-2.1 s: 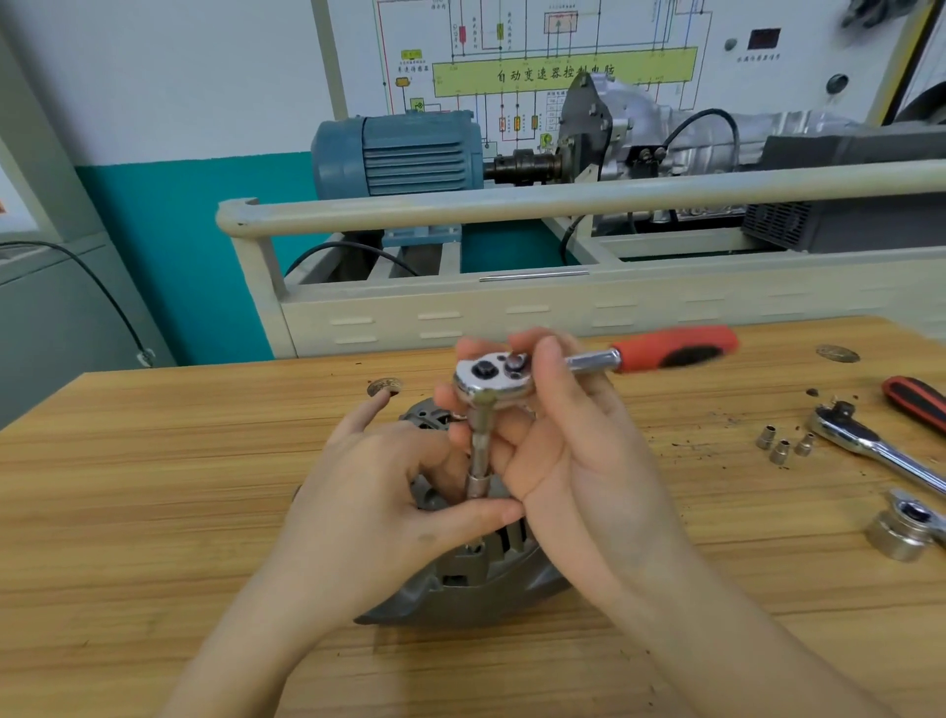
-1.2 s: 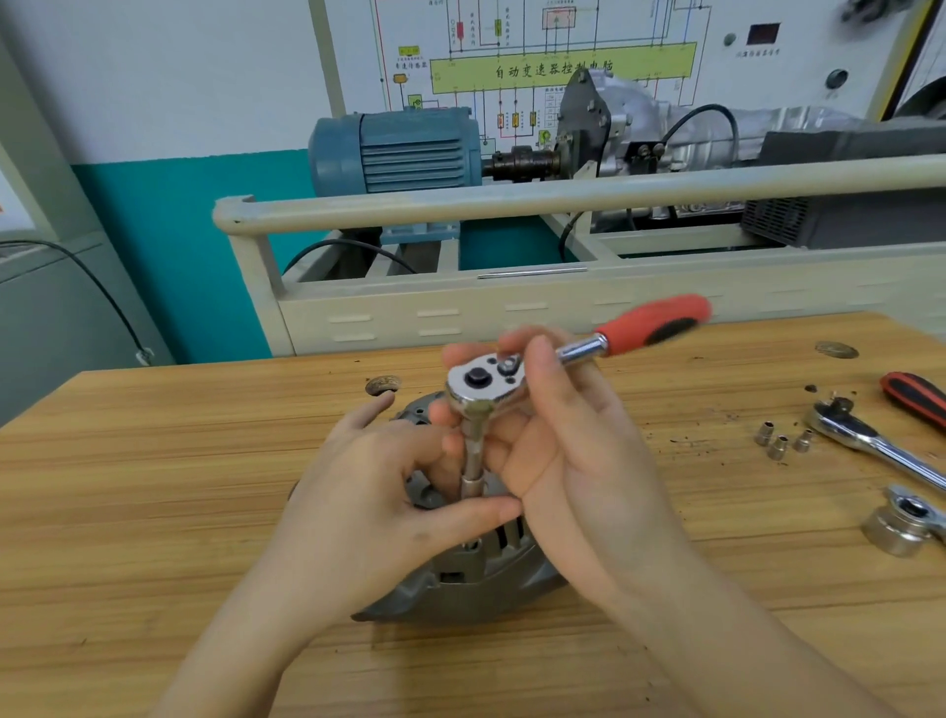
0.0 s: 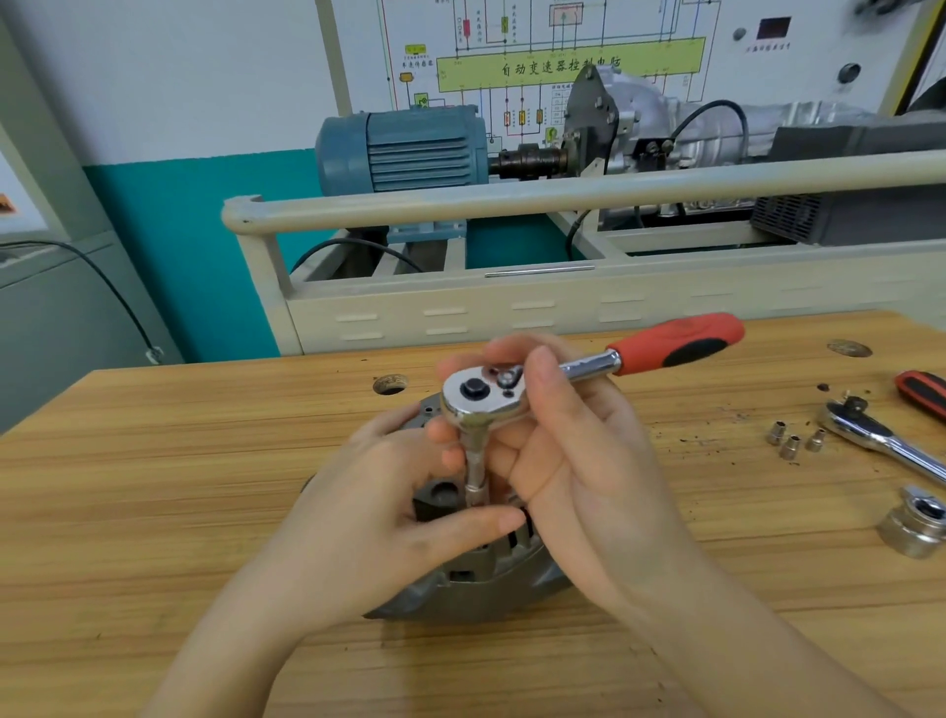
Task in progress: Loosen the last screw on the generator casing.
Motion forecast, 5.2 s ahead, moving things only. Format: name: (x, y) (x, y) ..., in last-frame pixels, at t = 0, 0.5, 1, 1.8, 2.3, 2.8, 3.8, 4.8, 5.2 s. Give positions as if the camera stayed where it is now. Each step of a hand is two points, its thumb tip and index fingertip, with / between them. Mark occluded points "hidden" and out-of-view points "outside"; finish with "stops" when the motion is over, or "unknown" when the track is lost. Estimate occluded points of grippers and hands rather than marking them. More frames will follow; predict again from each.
red-handled ratchet wrench with extension and socket: (584, 367) (593, 365) (600, 367) (600, 357) (599, 358) (600, 356) (598, 356) (598, 353) (613, 375)
left hand: (528, 514)/(511, 482) (530, 514)/(531, 480) (528, 516)/(525, 477) (533, 504)/(490, 492) (531, 502)/(489, 497) (531, 500)/(500, 491) (521, 502)/(520, 493) (525, 504)/(497, 496) (534, 539)/(506, 501)
right hand: (536, 355)/(474, 355) (534, 338)/(472, 355) (538, 339)/(479, 355) (558, 344)/(489, 350) (548, 340)/(485, 345) (552, 343)/(487, 348) (550, 342)/(482, 349) (551, 332)/(482, 345) (540, 334)/(486, 343)

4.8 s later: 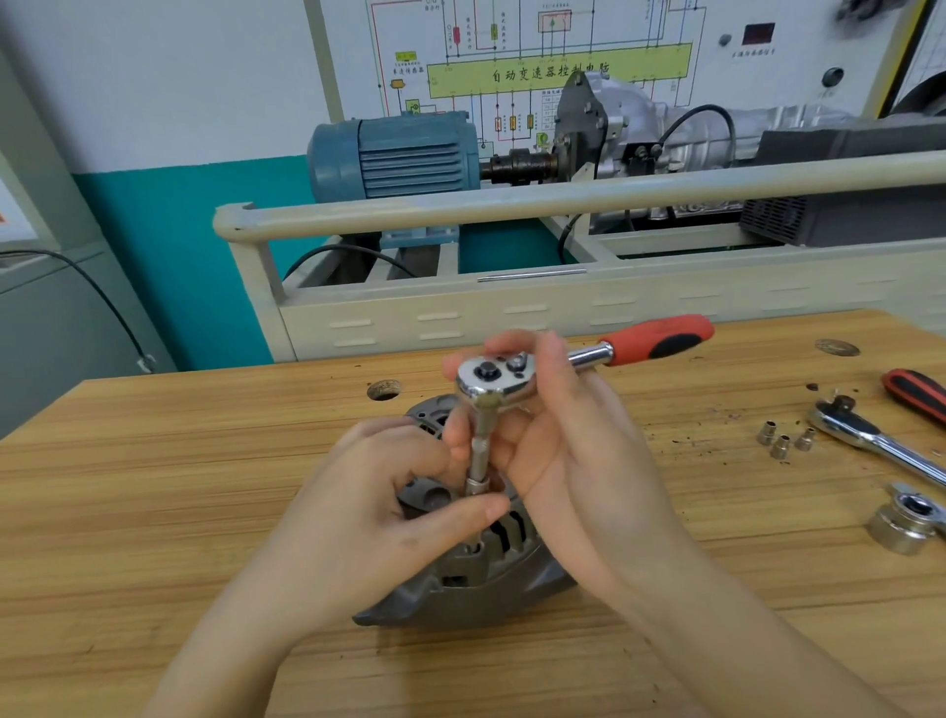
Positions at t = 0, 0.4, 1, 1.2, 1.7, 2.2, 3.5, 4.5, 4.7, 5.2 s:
red-handled ratchet wrench with extension and socket: (584, 358) (599, 380) (604, 379) (602, 380) (592, 390) (587, 354) (581, 362) (606, 403) (542, 340) (572, 354)
left hand: (515, 509)/(490, 501) (525, 543)/(499, 506) (501, 558)/(481, 540) (502, 557)/(484, 539) (517, 531)/(481, 514) (517, 521)/(483, 519) (513, 508)/(498, 496) (524, 516)/(509, 466) (529, 521)/(502, 477) (516, 517)/(502, 519)
right hand: (537, 338)/(470, 352) (526, 340)/(474, 350) (538, 346)/(479, 356) (537, 358)/(477, 355) (510, 377)/(454, 364) (542, 345)/(489, 353) (534, 350)/(478, 336) (515, 384)/(486, 359) (534, 351)/(463, 373) (529, 337)/(465, 346)

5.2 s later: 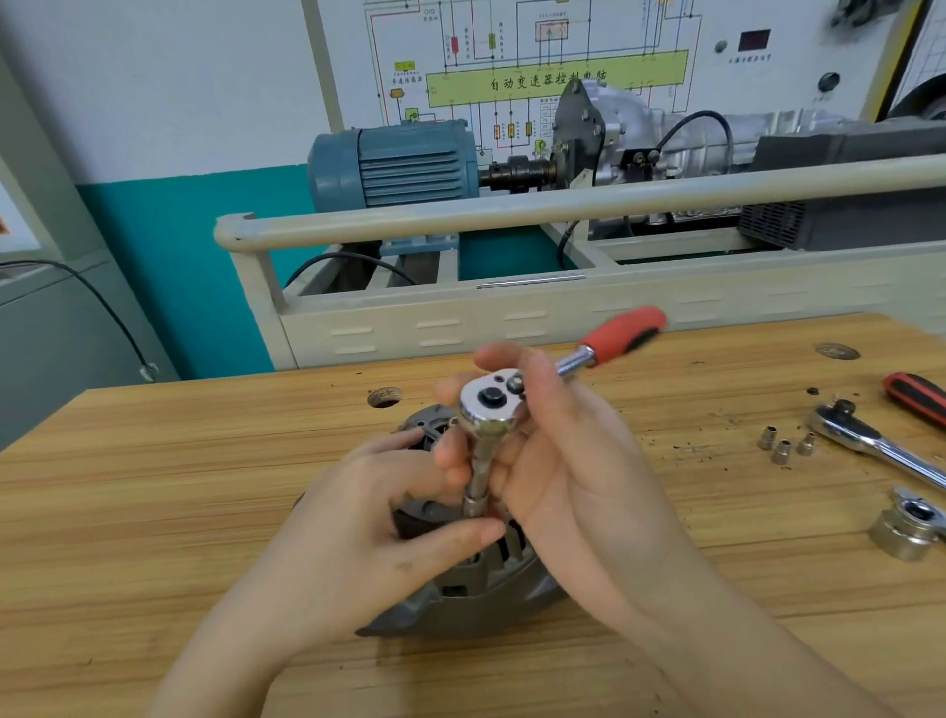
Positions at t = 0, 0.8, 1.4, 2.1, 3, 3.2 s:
red-handled ratchet wrench with extension and socket: (566, 366) (601, 392) (610, 408) (572, 371) (596, 418) (592, 399)
left hand: (513, 528)/(500, 530) (521, 517)/(471, 522) (526, 531)/(487, 513) (511, 537)/(495, 529) (513, 543)/(511, 495) (514, 543)/(482, 520)
right hand: (523, 350)/(461, 358) (524, 395)/(501, 364) (525, 397)/(483, 344) (528, 380)/(460, 357) (487, 420)/(454, 386) (508, 417)/(462, 381)

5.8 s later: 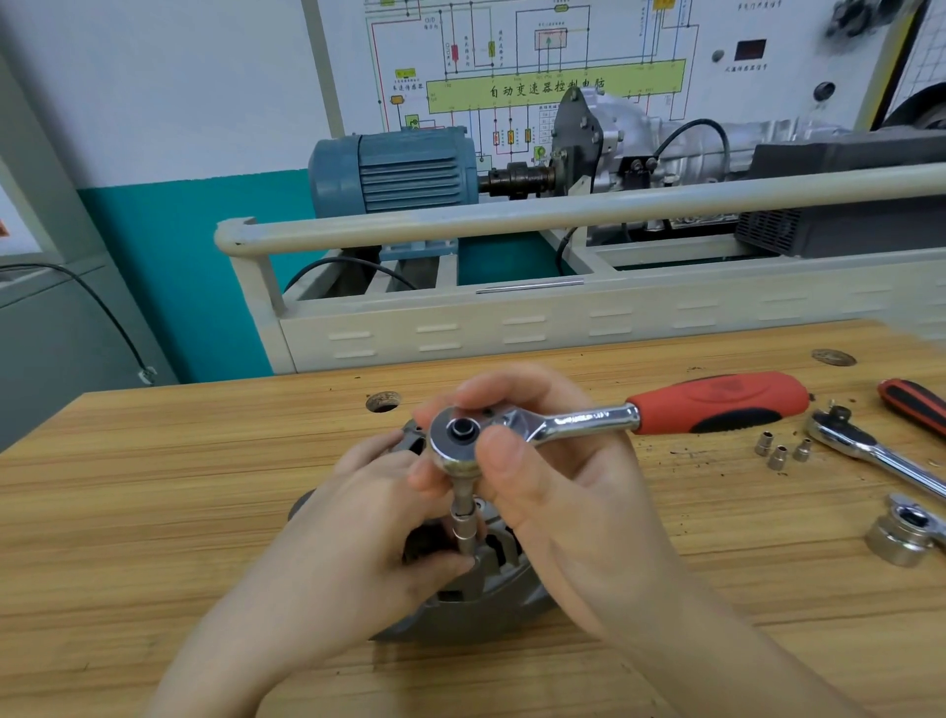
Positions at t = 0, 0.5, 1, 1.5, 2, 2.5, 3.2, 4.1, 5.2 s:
red-handled ratchet wrench with extension and socket: hidden hidden (593, 406) (595, 393) (591, 413) (579, 368) (575, 372) (563, 361) (575, 378)
left hand: (492, 530)/(491, 469) (494, 545)/(488, 510) (504, 551)/(496, 501) (500, 548)/(463, 555) (503, 540)/(508, 509) (514, 528)/(513, 507) (521, 532)/(500, 516) (508, 525)/(487, 540) (514, 541)/(501, 529)

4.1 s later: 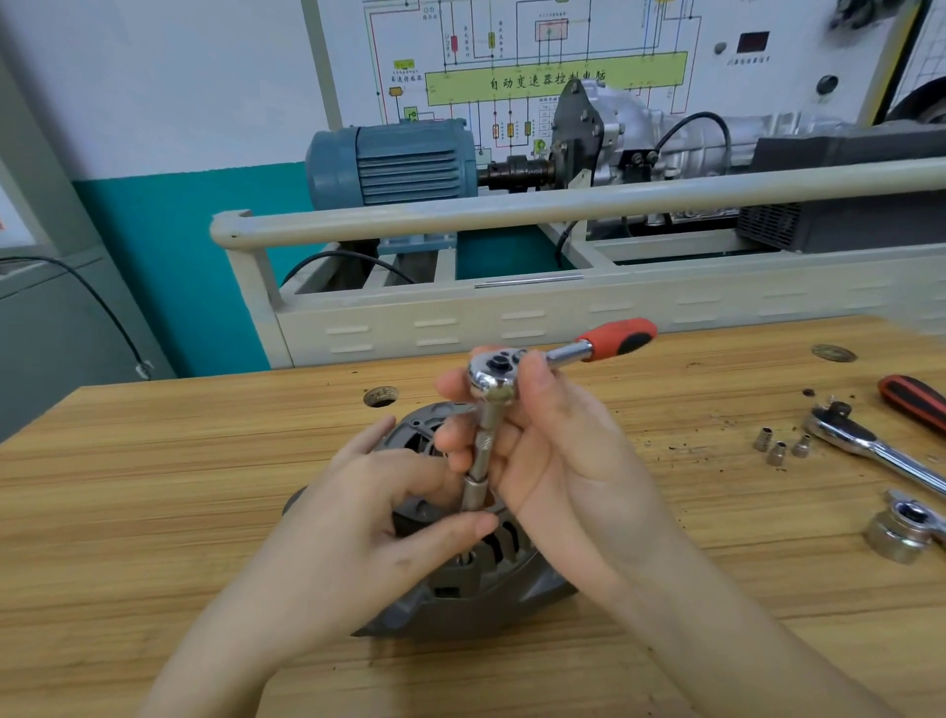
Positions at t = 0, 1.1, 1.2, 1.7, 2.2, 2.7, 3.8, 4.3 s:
red-handled ratchet wrench with extension and socket: (562, 355) (574, 373) (602, 399) (586, 370) (565, 353) (598, 383) (573, 364) (583, 368)
left hand: (505, 522)/(485, 537) (511, 538)/(499, 525) (519, 531)/(483, 543) (511, 522)/(481, 531) (502, 521)/(483, 524) (511, 527)/(498, 522) (507, 528)/(498, 520) (508, 528)/(484, 522)
right hand: (520, 356)/(453, 363) (508, 376)/(464, 366) (512, 394)/(497, 368) (517, 363)/(478, 358) (526, 341)/(460, 357) (513, 381)/(489, 361) (527, 369)/(469, 357) (529, 372)/(478, 352)

